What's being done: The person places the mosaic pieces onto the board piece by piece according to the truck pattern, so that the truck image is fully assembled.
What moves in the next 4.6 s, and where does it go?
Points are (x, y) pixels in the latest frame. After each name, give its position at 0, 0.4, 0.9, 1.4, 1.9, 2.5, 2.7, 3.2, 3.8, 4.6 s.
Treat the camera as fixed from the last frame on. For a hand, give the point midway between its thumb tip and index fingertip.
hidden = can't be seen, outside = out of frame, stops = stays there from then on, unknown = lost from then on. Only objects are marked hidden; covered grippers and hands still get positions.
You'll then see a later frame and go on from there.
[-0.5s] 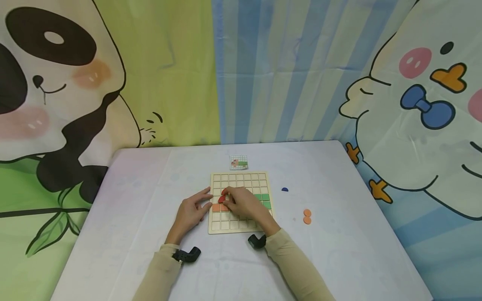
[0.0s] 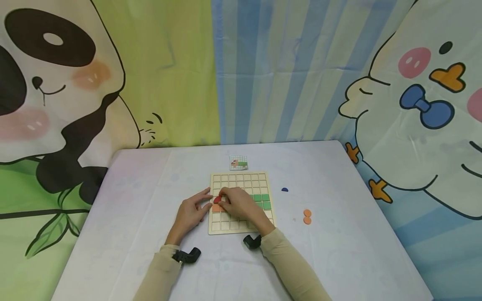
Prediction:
blue semicircle tile: (285, 189) (285, 189) (285, 189) (285, 189) (285, 189) (284, 190) (285, 189) (284, 189) (282, 189) (261, 193)
right hand: (216, 200) (215, 200) (219, 200) (251, 194) (276, 189) (283, 191) (283, 191) (283, 191) (280, 191) (259, 196)

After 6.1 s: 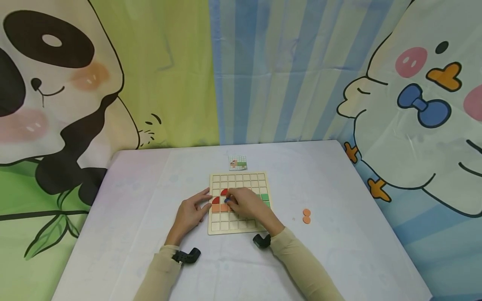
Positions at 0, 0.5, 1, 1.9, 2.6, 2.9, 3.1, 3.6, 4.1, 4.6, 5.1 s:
right hand: (223, 201) (221, 201) (220, 200) (244, 200) (276, 203) (291, 207) (298, 208) (308, 213) stops

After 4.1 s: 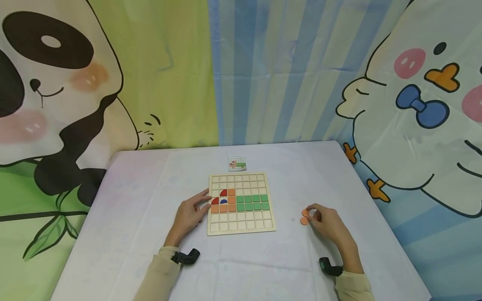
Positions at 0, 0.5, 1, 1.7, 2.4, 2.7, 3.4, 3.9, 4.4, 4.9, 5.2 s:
orange round tile: (306, 213) (305, 213) (305, 213) (302, 210) (283, 211) (275, 213) (261, 215) stops
right hand: (306, 216) (305, 215) (304, 215) (300, 213) (281, 214) (272, 216) (259, 217) (256, 216) (255, 217) (257, 217) (267, 217)

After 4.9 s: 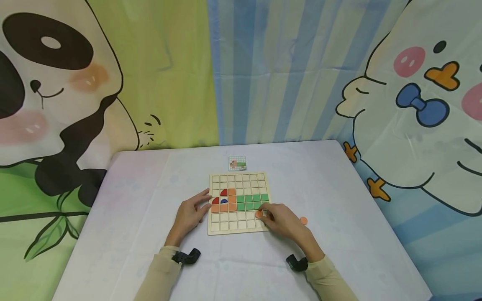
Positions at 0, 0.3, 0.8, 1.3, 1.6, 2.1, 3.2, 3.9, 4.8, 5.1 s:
orange round tile: (304, 221) (304, 221) (304, 221) (304, 221) (304, 221) (304, 220) (287, 218) (269, 219) (249, 217) (242, 216)
right hand: (257, 216) (267, 217) (293, 219) (301, 223) (302, 223) (303, 223) (284, 221) (266, 223) (246, 220) (238, 219)

